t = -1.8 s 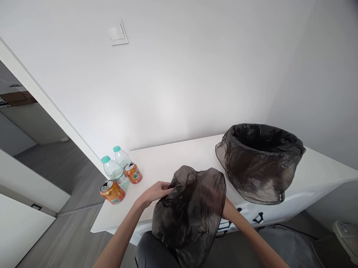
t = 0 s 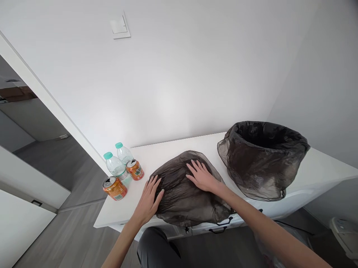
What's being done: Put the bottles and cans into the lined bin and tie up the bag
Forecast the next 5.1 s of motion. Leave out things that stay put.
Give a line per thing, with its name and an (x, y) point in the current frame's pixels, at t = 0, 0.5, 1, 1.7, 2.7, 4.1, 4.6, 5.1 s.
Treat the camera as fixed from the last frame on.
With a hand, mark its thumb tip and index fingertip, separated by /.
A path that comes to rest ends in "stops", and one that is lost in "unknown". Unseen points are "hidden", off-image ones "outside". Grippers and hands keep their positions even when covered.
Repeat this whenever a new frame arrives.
spare black garbage bag: (183, 191) (180, 189) (174, 189) (182, 188) (197, 181) (193, 185) (191, 187) (192, 189)
left hand: (162, 194)/(163, 179) (157, 221)/(162, 199) (153, 201)/(149, 185) (159, 216)/(162, 194) (192, 201)/(196, 182) (192, 197)/(195, 181) (192, 198)/(192, 181) (175, 198)/(180, 184)
right hand: (186, 178)/(186, 166) (216, 202)/(198, 190) (183, 182)/(175, 159) (192, 172)/(191, 163) (204, 183)/(212, 165) (190, 192)/(186, 179) (191, 192)/(191, 180) (185, 204)/(185, 187)

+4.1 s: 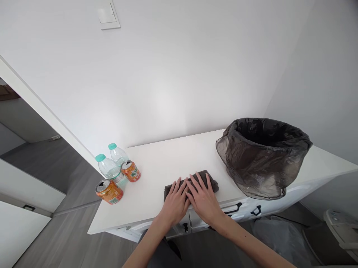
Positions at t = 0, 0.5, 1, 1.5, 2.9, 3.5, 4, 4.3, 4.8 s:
spare black garbage bag: (191, 187) (185, 189) (180, 194) (189, 160) (207, 167) stops
left hand: (191, 199)/(193, 182) (191, 200)/(191, 182) (173, 200)/(178, 185) (165, 193)/(165, 180) (166, 193)/(164, 182) stops
right hand: (189, 194)/(184, 180) (190, 194)/(189, 181) (184, 206)/(183, 189) (195, 168)/(194, 162) (196, 171)/(199, 162) unknown

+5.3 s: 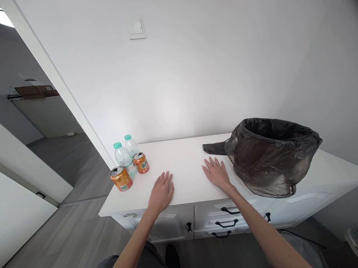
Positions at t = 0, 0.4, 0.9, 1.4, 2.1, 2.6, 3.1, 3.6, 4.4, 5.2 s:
mauve plastic waste bin: (272, 155) (272, 155) (272, 155) (267, 157) (204, 154) (184, 158) stops
translucent black bin liner: (274, 153) (274, 153) (274, 153) (268, 155) (204, 153) (183, 157) (183, 158) (184, 154) stops
clear bottle with teal cap: (132, 147) (132, 147) (132, 147) (132, 147) (132, 147) (132, 147) (132, 147) (132, 147) (132, 147) (154, 140)
left hand: (172, 185)/(173, 175) (172, 185)/(173, 175) (172, 185)/(173, 175) (172, 186)/(173, 176) (170, 185)/(171, 177) (168, 185)/(169, 175) (168, 185)/(168, 176) (167, 185)/(167, 176) (131, 140)/(129, 133) unknown
right hand: (204, 168)/(205, 161) (204, 168)/(206, 160) (212, 171)/(206, 159) (256, 146)/(264, 140) (204, 151)/(210, 149) (181, 156)/(188, 155) (178, 157)/(183, 156) unknown

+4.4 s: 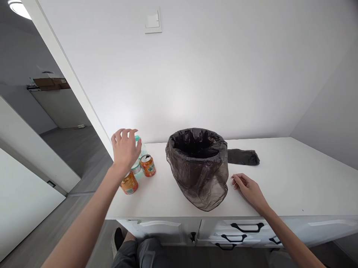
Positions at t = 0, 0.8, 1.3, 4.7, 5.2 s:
clear bottle with teal cap: (140, 150) (167, 145) (192, 140) hidden hidden
orange soda can: (129, 182) (129, 182) (129, 182) (129, 182) (159, 160)

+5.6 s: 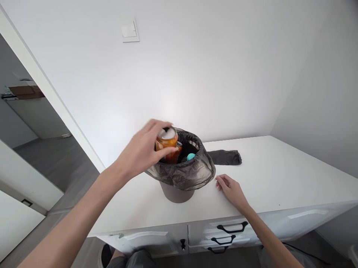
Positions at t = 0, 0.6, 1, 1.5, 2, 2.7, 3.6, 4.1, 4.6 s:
left hand: (178, 145)/(170, 126) (121, 157)/(114, 146) (129, 200)/(126, 192) (134, 199)/(131, 187) (133, 199)/(133, 186) (135, 198)/(133, 185) (135, 198)/(133, 185) (133, 199)/(132, 187) (125, 168)/(132, 164)
right hand: (218, 177)/(217, 182) (217, 178)/(216, 183) (216, 178)/(217, 184) (215, 178)/(216, 183) (215, 176)/(216, 181) (216, 176)/(217, 181) (216, 178)/(217, 182) (214, 180)/(215, 184) (210, 158)/(208, 165)

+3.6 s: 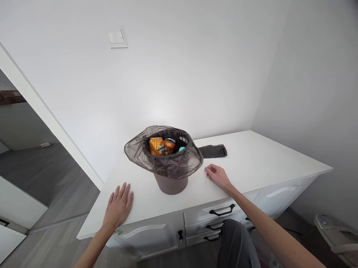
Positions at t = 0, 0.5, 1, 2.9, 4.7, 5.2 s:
translucent black bin liner: (164, 155) (164, 155) (164, 155) (163, 140) (158, 138) (164, 145)
left hand: (131, 196)/(129, 185) (129, 197)/(128, 187) (121, 166)/(127, 163) (139, 126)/(148, 123) (145, 133)/(151, 129) (160, 142)/(136, 112)
right hand: (206, 169)/(207, 173) (204, 171)/(205, 175) (198, 150)/(197, 157) (184, 126)/(179, 123) (150, 134)/(155, 130) (154, 122)/(154, 137)

